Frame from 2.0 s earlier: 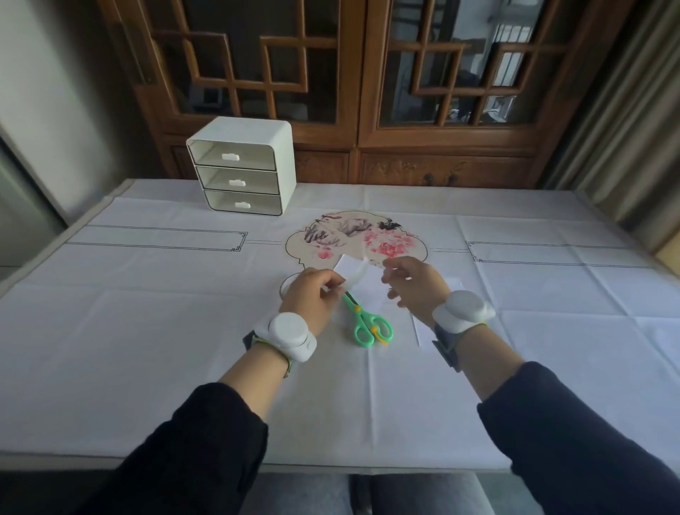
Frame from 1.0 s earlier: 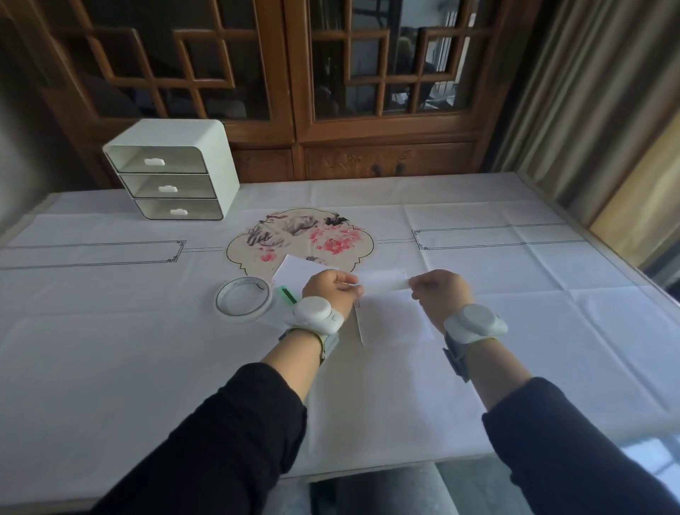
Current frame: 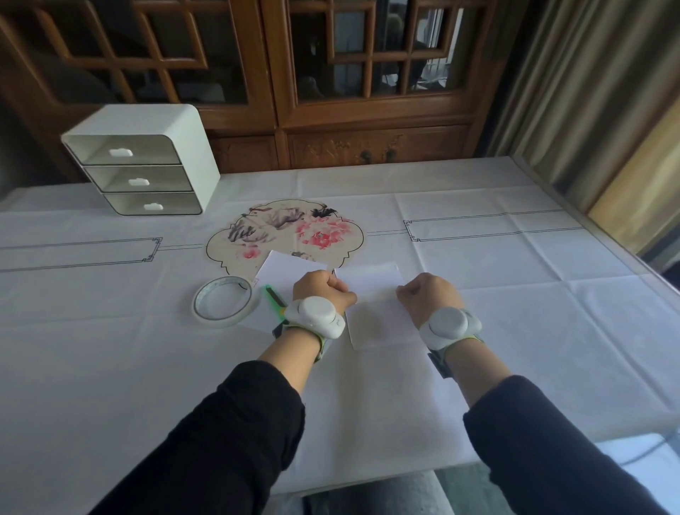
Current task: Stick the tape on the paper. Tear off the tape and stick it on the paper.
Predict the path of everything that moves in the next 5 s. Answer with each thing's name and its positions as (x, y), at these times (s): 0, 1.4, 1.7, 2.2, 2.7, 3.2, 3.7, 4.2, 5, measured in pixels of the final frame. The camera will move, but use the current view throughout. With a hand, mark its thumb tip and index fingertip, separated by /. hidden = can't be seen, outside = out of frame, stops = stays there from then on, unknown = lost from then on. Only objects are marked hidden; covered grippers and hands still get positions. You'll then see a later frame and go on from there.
white tape roll: (223, 301) (223, 301) (223, 301) (226, 299) (251, 276) (280, 286) (291, 287) (305, 292) (326, 309)
white tape strip: hidden hidden hidden hidden hidden hidden hidden (351, 278) (387, 327)
left hand: (348, 295)/(348, 292) (341, 296)/(342, 290) (289, 284)/(315, 271) (210, 329)/(232, 313) (253, 300)/(259, 280) (278, 315)/(294, 278) (297, 304)/(296, 294) (312, 295)/(314, 288) (344, 331)/(346, 329)
right hand: (406, 288)/(408, 303) (410, 287)/(411, 287) (397, 277)/(401, 280) (323, 313)/(323, 314) (283, 286)/(281, 261) (297, 290)/(292, 287) (309, 275)/(310, 279) (390, 265)/(391, 264) (426, 315)/(437, 302)

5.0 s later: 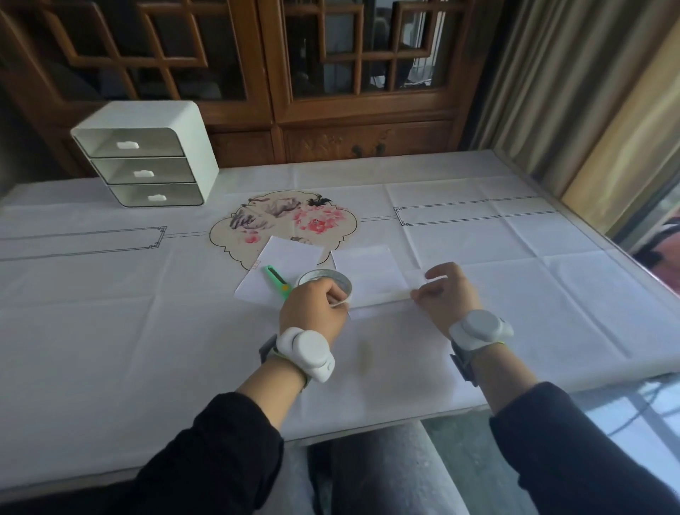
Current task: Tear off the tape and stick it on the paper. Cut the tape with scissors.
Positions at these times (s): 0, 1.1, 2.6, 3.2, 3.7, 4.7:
white tape roll: (324, 287) (272, 264) (216, 258) (235, 252) (236, 252) (225, 259)
green scissors: (284, 287) (284, 287) (281, 275) (282, 269) (279, 271) (269, 267)
white tape strip: (380, 298) (324, 249) (232, 226) (255, 224) (266, 229) (241, 246)
left hand: (342, 302)/(343, 300) (292, 264)/(289, 252) (220, 257)/(230, 235) (238, 251)/(250, 229) (241, 256)/(259, 234) (230, 261)/(248, 242)
right hand: (416, 287)/(425, 275) (354, 226)/(368, 219) (300, 282)/(307, 271) (276, 294)/(298, 269) (285, 292)/(288, 273) (271, 291)/(284, 262)

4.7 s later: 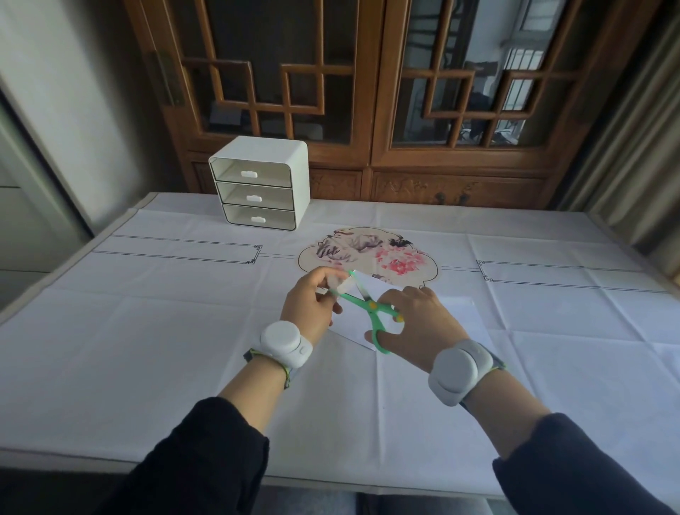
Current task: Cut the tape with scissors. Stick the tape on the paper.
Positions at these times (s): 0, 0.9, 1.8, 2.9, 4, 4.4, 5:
white tape roll: (324, 289) (315, 301) (319, 307) (308, 309) stops
green scissors: (373, 307) (368, 315) (372, 333) (410, 343) stops
white tape strip: (340, 279) (337, 293) (328, 288) (426, 318) (471, 356) (468, 362) (466, 363)
left hand: (328, 291)/(348, 277) (338, 303)/(340, 288) (325, 287)/(329, 282) (413, 336)/(415, 311) (447, 348)/(444, 344) (442, 357)/(443, 352) (440, 358)/(441, 352)
right hand: (364, 328)/(376, 301) (363, 332)/(374, 310) (385, 342)/(390, 334) (435, 302)/(430, 301) (499, 347)/(498, 350) (494, 357)/(494, 361) (497, 363)/(498, 370)

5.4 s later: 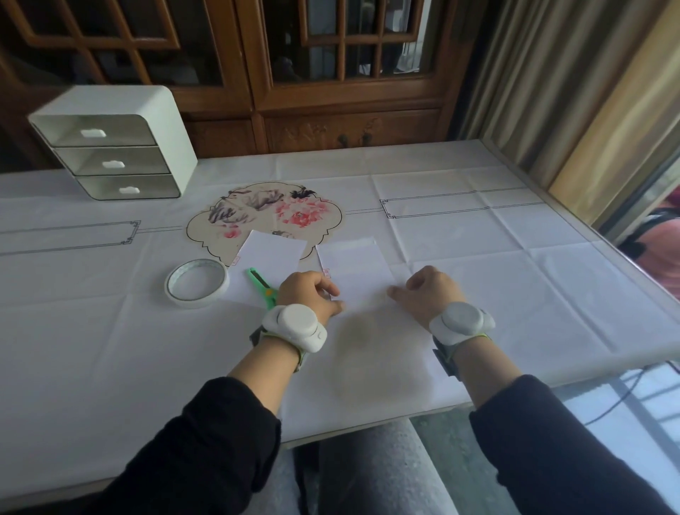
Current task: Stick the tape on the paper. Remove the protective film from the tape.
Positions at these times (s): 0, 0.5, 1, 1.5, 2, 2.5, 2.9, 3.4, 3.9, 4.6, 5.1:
white paper sheet: (356, 274) (356, 274) (356, 274) (352, 275) (362, 274) (358, 271) (344, 268) (337, 273) (325, 280) (310, 290) (311, 291)
white tape strip: hidden hidden hidden hidden hidden hidden hidden hidden (334, 271) (321, 280) (323, 283)
left hand: (343, 303)/(337, 294) (341, 302)/(335, 290) (312, 279)/(332, 266) (322, 273)/(330, 249) (336, 246)/(334, 243) (326, 234)/(325, 253) (310, 231)/(311, 232) (312, 237)/(314, 223) (310, 237)/(314, 226) (308, 239)/(313, 222) (305, 241)/(309, 227)
right hand: (389, 287)/(408, 285) (386, 295)/(406, 287) (400, 261)/(395, 249) (377, 261)/(376, 228) (376, 261)/(376, 229) (372, 222)/(375, 233) (377, 219)/(369, 227) (324, 225)/(319, 220) (320, 221)/(319, 225) (320, 223)/(316, 228) (320, 225)/(318, 231)

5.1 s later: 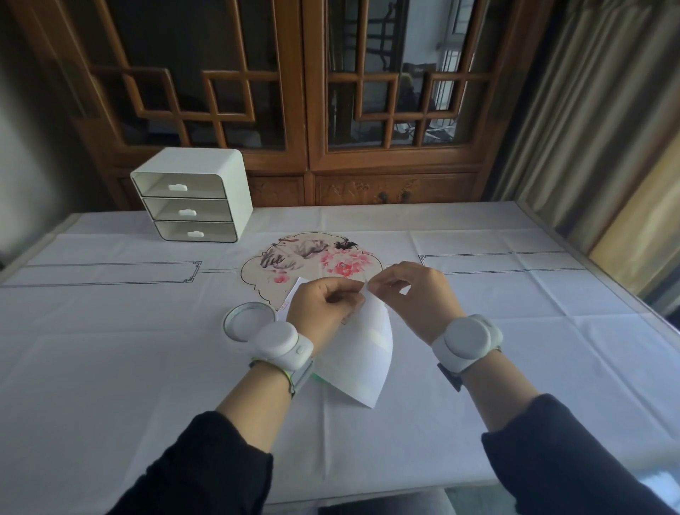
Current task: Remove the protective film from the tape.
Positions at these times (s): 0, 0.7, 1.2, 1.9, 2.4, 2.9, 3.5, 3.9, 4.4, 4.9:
white paper sheet: (360, 345) (364, 330) (352, 320) (373, 299) (373, 299) (362, 325) (357, 333) stops
white tape strip: (372, 338) (367, 322) (353, 313) (369, 293) (368, 293) hidden hidden hidden hidden hidden
white tape strip: hidden (357, 379) (353, 365) hidden hidden hidden hidden hidden hidden hidden
white tape backing film: (365, 287) (390, 279) (426, 308) hidden hidden hidden hidden hidden hidden hidden
left hand: (358, 297)/(362, 284) (336, 294)/(340, 284) (321, 292)/(323, 284) (338, 291)/(336, 288) (343, 302)/(344, 293) (350, 301)/(346, 289) (346, 304)/(348, 291) stops
right hand: (372, 283)/(370, 289) (410, 271)/(404, 277) (452, 298)/(439, 301) (387, 282)/(403, 302) (388, 290)/(396, 273) (354, 301)/(354, 298) (351, 300)/(351, 301) (351, 302)/(352, 301) (359, 298)/(352, 300) (355, 296)/(353, 303)

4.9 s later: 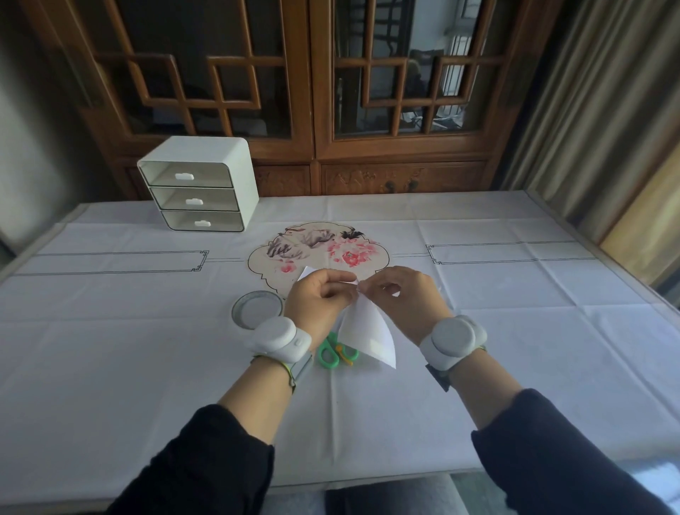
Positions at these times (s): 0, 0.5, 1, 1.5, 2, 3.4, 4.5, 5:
white paper sheet: (367, 321) (362, 323) (364, 319) (358, 325) (357, 323) (355, 323) (352, 293) (357, 285)
white tape backing film: hidden hidden hidden hidden hidden (363, 295) (444, 294) (412, 310)
left hand: (352, 294)/(358, 278) (355, 293)/(361, 279) (355, 293)/(363, 291) (361, 289)/(363, 291) (359, 288)/(365, 289) (355, 289)/(359, 291) (334, 283)/(337, 287) (332, 270)/(337, 269)
right hand: (363, 284)/(361, 291) (367, 287)/(366, 294) (368, 290)/(364, 296) (365, 294)/(358, 291) (368, 294)/(359, 290) (365, 295)/(362, 299) (459, 284)/(455, 285) (414, 281)/(410, 290)

